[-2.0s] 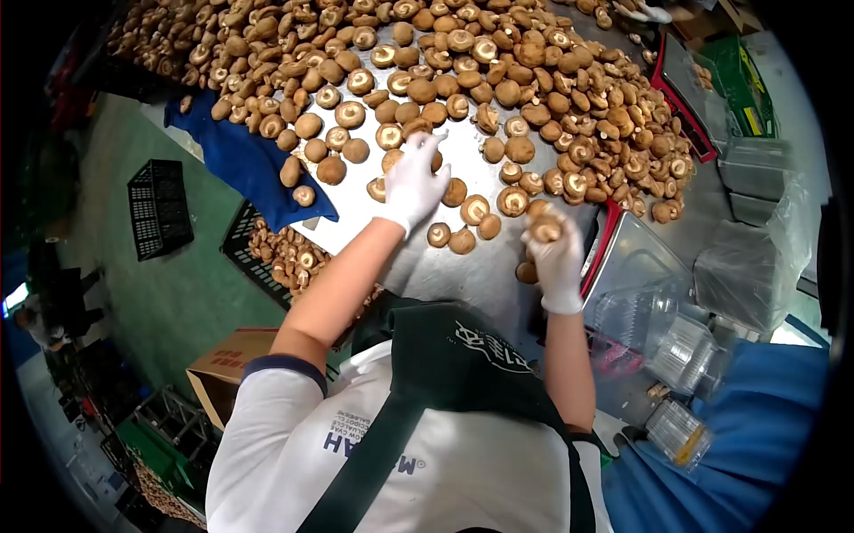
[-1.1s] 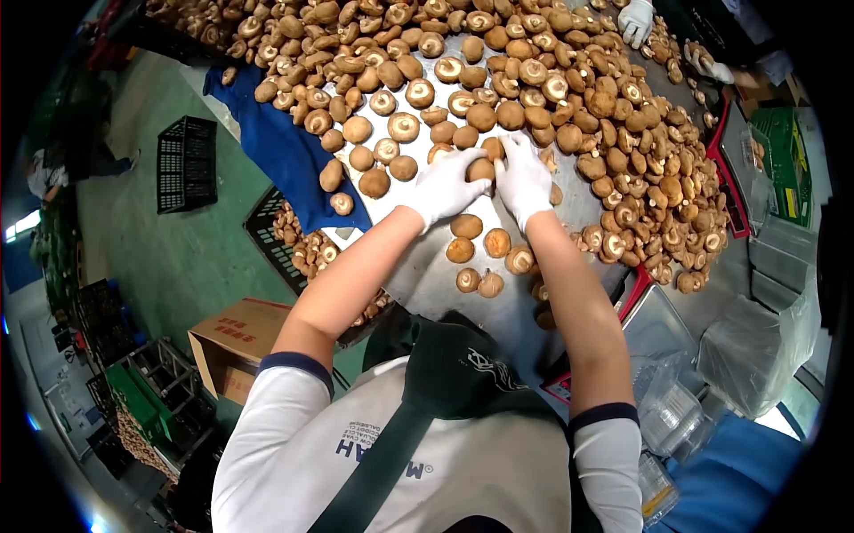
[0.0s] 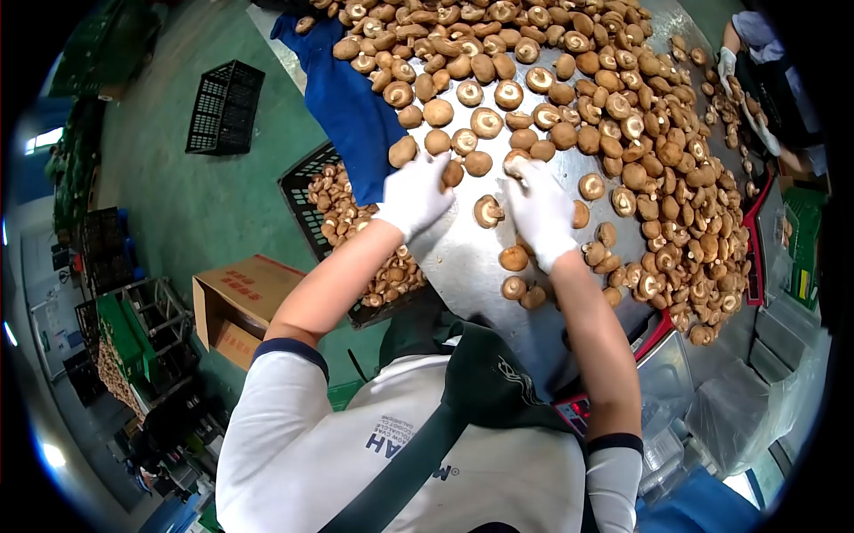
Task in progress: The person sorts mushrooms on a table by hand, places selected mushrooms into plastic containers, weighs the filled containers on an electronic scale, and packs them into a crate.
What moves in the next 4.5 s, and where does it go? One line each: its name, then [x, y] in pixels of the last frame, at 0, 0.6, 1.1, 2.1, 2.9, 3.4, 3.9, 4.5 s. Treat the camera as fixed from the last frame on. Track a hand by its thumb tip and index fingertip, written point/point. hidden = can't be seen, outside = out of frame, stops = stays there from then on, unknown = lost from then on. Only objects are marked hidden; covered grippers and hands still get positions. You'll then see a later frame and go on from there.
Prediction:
handful of brown mushrooms: [451, 173] [468, 194] [468, 209] [460, 202] [456, 198] [467, 212] [577, 387] [639, 441]
handful of brown mushrooms: hidden hidden hidden hidden [518, 116] [567, 197] [624, 393] [642, 446]
left hand: [449, 185]/[447, 158] [476, 203]/[474, 173] [476, 222]/[471, 201] [464, 213]/[456, 191] [460, 202]/[453, 185] [460, 206]/[471, 198] [596, 384]/[598, 389] [629, 439]/[650, 437]
right hand: [511, 181]/[512, 170] [547, 213]/[537, 186] [537, 245]/[535, 225] [497, 133]/[501, 105] [508, 121]/[509, 110] [588, 161]/[550, 170] [674, 414]/[638, 398] [649, 466]/[656, 442]

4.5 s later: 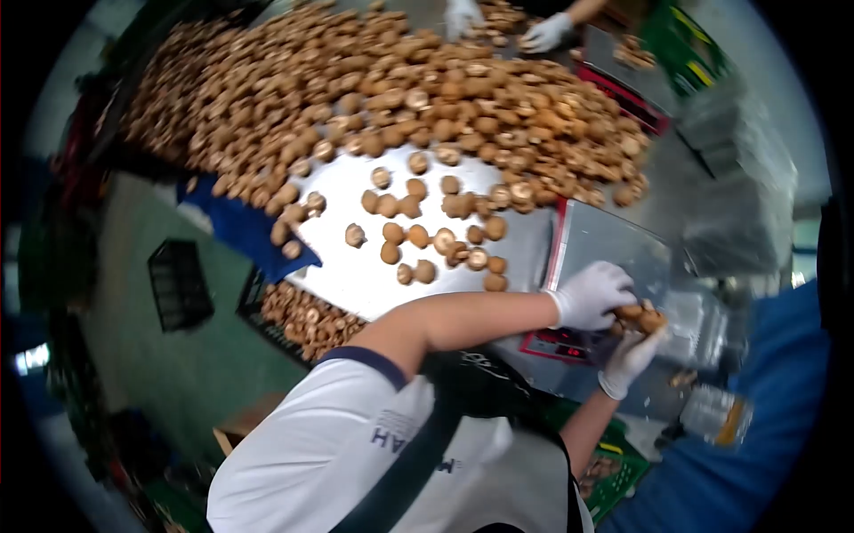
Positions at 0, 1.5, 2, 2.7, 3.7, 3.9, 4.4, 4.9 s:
handful of brown mushrooms: [624, 314] [614, 289] stops
handful of brown mushrooms: [647, 321] [625, 293] stops
handful of brown mushrooms: hidden [317, 200] [398, 245] [402, 288] [387, 282] [398, 307] [398, 313] [416, 286]
handful of brown mushrooms: hidden hidden hidden hidden hidden hidden [493, 250] [475, 279]
left hand: [609, 320]/[630, 301] [308, 204]/[305, 195] [365, 230]/[392, 225] [399, 271]/[412, 265] [376, 256]/[398, 259] [397, 284]/[412, 296] [391, 298]/[409, 302] [411, 268]/[437, 271]
right hand: [665, 328]/[651, 304] [403, 230]/[411, 220] [457, 215]/[434, 215] [460, 209]/[459, 198] [414, 230]/[413, 223] [414, 292]/[414, 289] [472, 251]/[482, 234] [475, 279]/[465, 252]

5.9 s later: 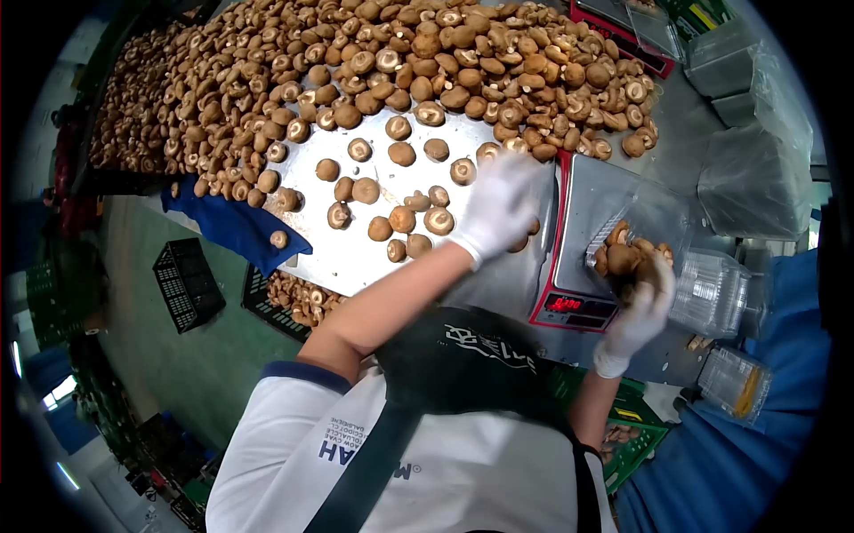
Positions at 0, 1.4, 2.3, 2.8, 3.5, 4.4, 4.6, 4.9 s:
handful of brown mushrooms: hidden hidden [359, 190] [325, 195] [376, 221] [382, 210] [400, 203] [420, 226]
handful of brown mushrooms: hidden hidden hidden hidden hidden [459, 147] [465, 194] [461, 251]
left hand: [532, 199]/[538, 173] [400, 274]/[404, 262] [361, 207]/[366, 178] [307, 186]/[314, 162] [350, 199]/[365, 184] [358, 192]/[373, 173] [388, 195]/[396, 167] [424, 246]/[420, 198]
right hand: [640, 280]/[650, 255] [452, 292]/[461, 282] [404, 158]/[403, 150] [422, 94]/[415, 72] [382, 196]/[374, 191] [472, 125]/[448, 134] [486, 167]/[444, 180] [469, 239]/[442, 210]

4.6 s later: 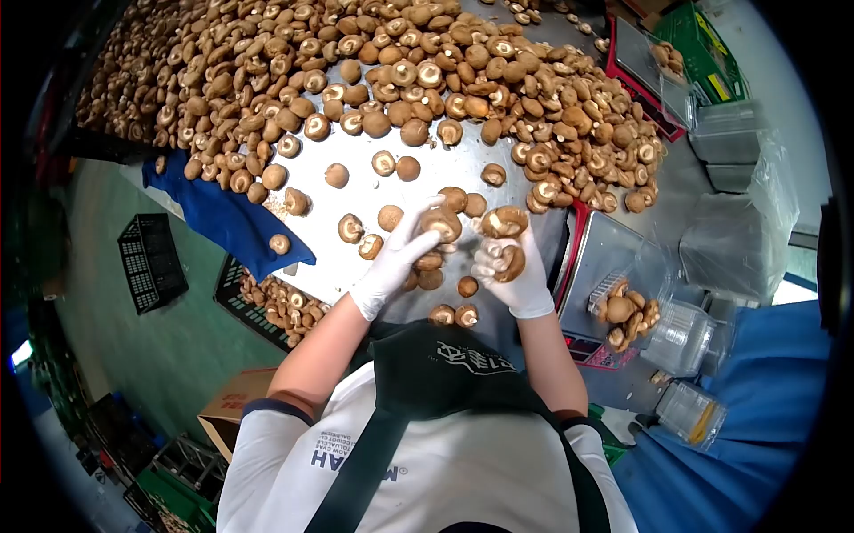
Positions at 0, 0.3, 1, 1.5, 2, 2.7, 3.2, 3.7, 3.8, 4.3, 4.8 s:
handful of brown mushrooms: [435, 235] [457, 262] [546, 307] [638, 328] [625, 309] [625, 309] [625, 309] [625, 309] [625, 309] [625, 309] hidden
handful of brown mushrooms: [504, 240] [495, 289] [555, 329] [660, 335] [504, 320] [488, 291] [512, 288] [512, 293] [512, 293] [512, 293] hidden
brown shiitake mushroom: [442, 314] [442, 314] hidden hidden hidden [424, 310] [429, 308] [422, 325] [399, 320] [456, 295] hidden
left hand: [439, 233]/[443, 201] [472, 290]/[473, 243] [567, 351]/[578, 306] [630, 338]/[653, 316] [505, 324]/[507, 312] [434, 328]/[428, 304] [442, 318]/[431, 302] [439, 338]/[431, 315] [408, 329]/[400, 306] [459, 308]/[467, 288] [603, 295]/[598, 300]
right hand: [526, 216]/[491, 224] [511, 287]/[485, 254] [569, 352]/[592, 312] [664, 348]/[679, 338] [508, 344]/[519, 311] [489, 298]/[502, 279] [517, 304]/[538, 284] [457, 348]/[457, 324] [476, 346]/[476, 326] [661, 374]/[656, 364] [653, 358]/[659, 343]

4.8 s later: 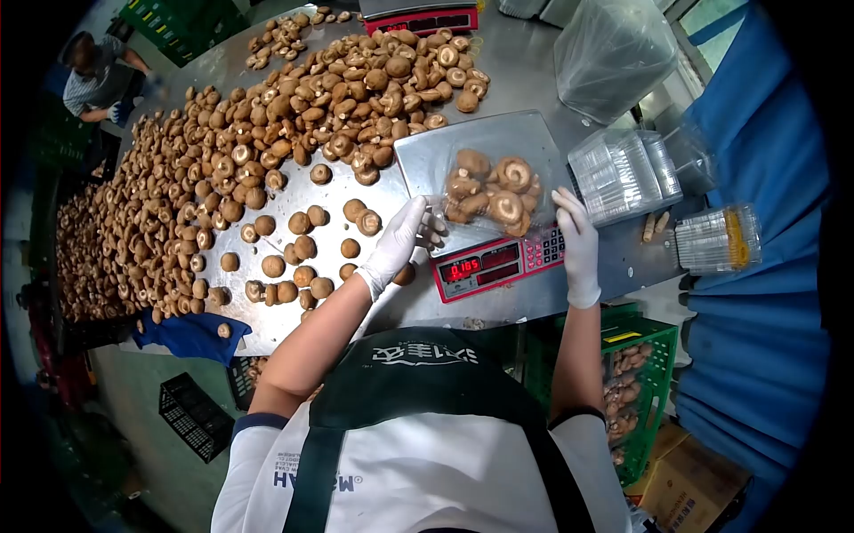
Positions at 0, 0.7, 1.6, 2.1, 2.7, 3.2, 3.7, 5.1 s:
clear plastic clamshell container: [492, 192] [494, 189] [491, 208] [501, 322] [627, 374] [604, 383] hidden hidden
clear plastic clamshell container: hidden hidden hidden hidden hidden hidden [603, 178] [446, 229]
left hand: [419, 198]/[443, 206] [466, 167]/[452, 141] [438, 236]/[433, 231] [427, 295]/[422, 296] [544, 387]/[558, 375] [466, 332]/[470, 325] [377, 347]/[375, 333] [333, 314]/[327, 292]
right hand: [562, 212]/[558, 193] [580, 141]/[558, 134] [535, 254]/[536, 243] [553, 278]/[558, 263] [642, 407]/[638, 381] [638, 373]/[652, 373] [627, 197]/[628, 190] [376, 245]/[360, 244]

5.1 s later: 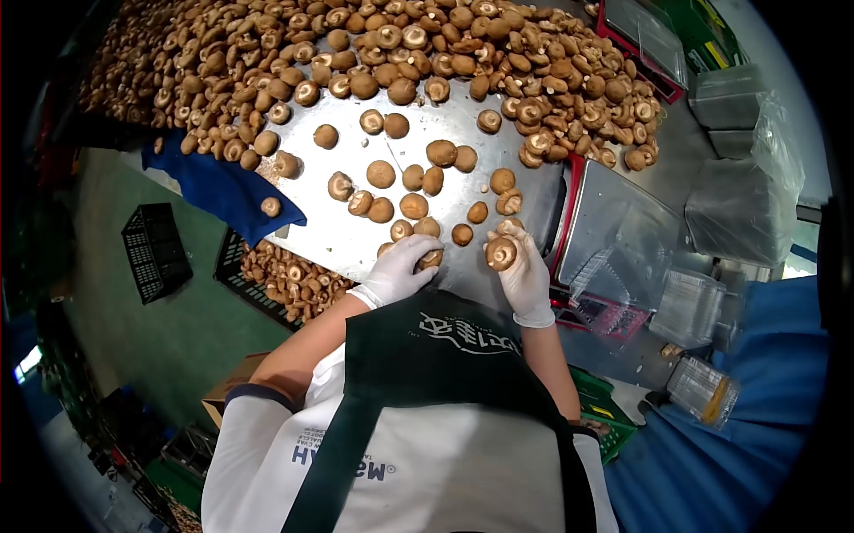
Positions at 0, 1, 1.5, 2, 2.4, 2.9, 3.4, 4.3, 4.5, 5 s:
handful of brown mushrooms: [502, 252] [484, 232] [493, 240] [495, 244] [490, 255] [609, 290] [607, 272] stops
brown shiitake mushroom: hidden hidden [428, 182] [403, 231] [305, 238] hidden hidden hidden hidden hidden
left hand: [434, 272]/[440, 247] [426, 193]/[437, 168] [407, 167]/[430, 185] [392, 224]/[403, 221] [310, 243]/[301, 225] [345, 269]/[336, 242] [368, 250]/[365, 227] [362, 228]/[347, 220] [346, 194]/[323, 175] [342, 180]/[343, 162]
right hand: [524, 239]/[509, 227] [492, 222]/[479, 210] [510, 232]/[488, 222] [508, 243]/[493, 223] [491, 268]/[503, 215] [599, 307]/[634, 270] [621, 259]/[630, 233] [440, 197]/[440, 183] [522, 183]/[533, 165] [447, 241]/[453, 211]

